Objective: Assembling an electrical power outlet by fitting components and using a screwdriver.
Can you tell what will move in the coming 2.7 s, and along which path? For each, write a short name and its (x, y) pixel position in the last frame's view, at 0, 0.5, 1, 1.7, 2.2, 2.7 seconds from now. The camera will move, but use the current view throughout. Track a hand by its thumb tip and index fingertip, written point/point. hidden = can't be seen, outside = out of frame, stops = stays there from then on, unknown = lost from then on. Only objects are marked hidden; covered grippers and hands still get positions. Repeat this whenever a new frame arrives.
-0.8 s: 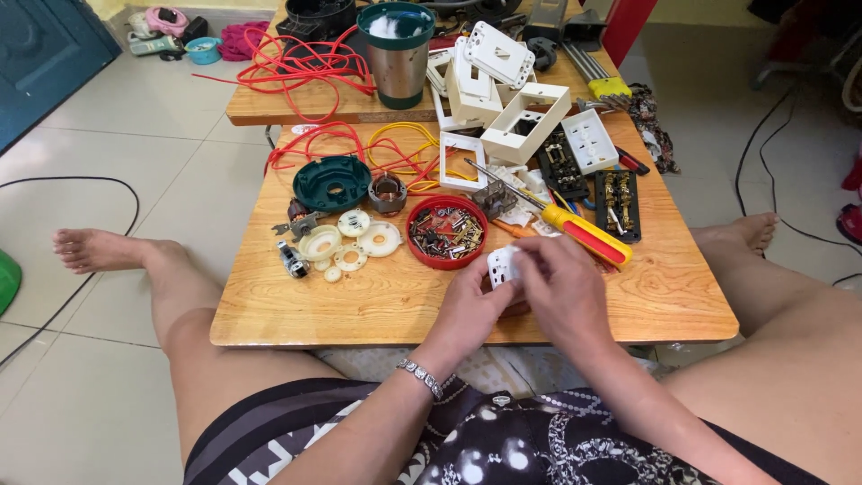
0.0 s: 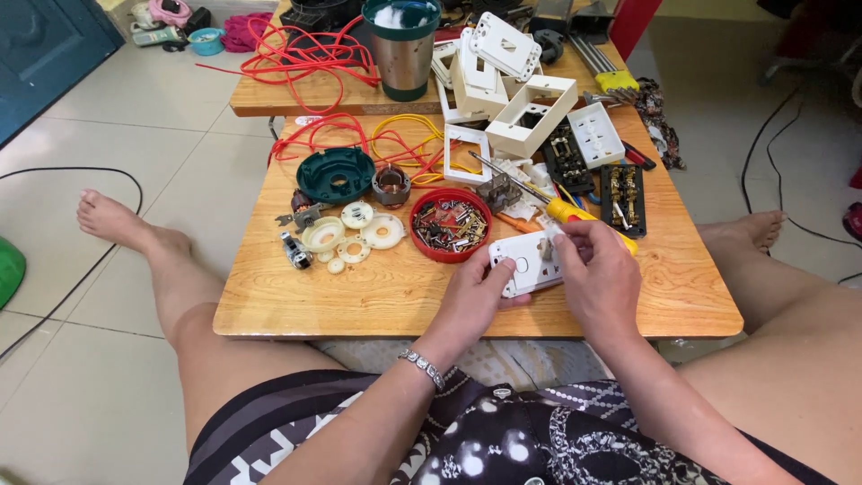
right hand: (562, 241)/(561, 232) (569, 250)/(567, 246) (575, 271)/(575, 266) (548, 286)/(549, 284) (528, 296)/(525, 291) (553, 273)/(563, 255)

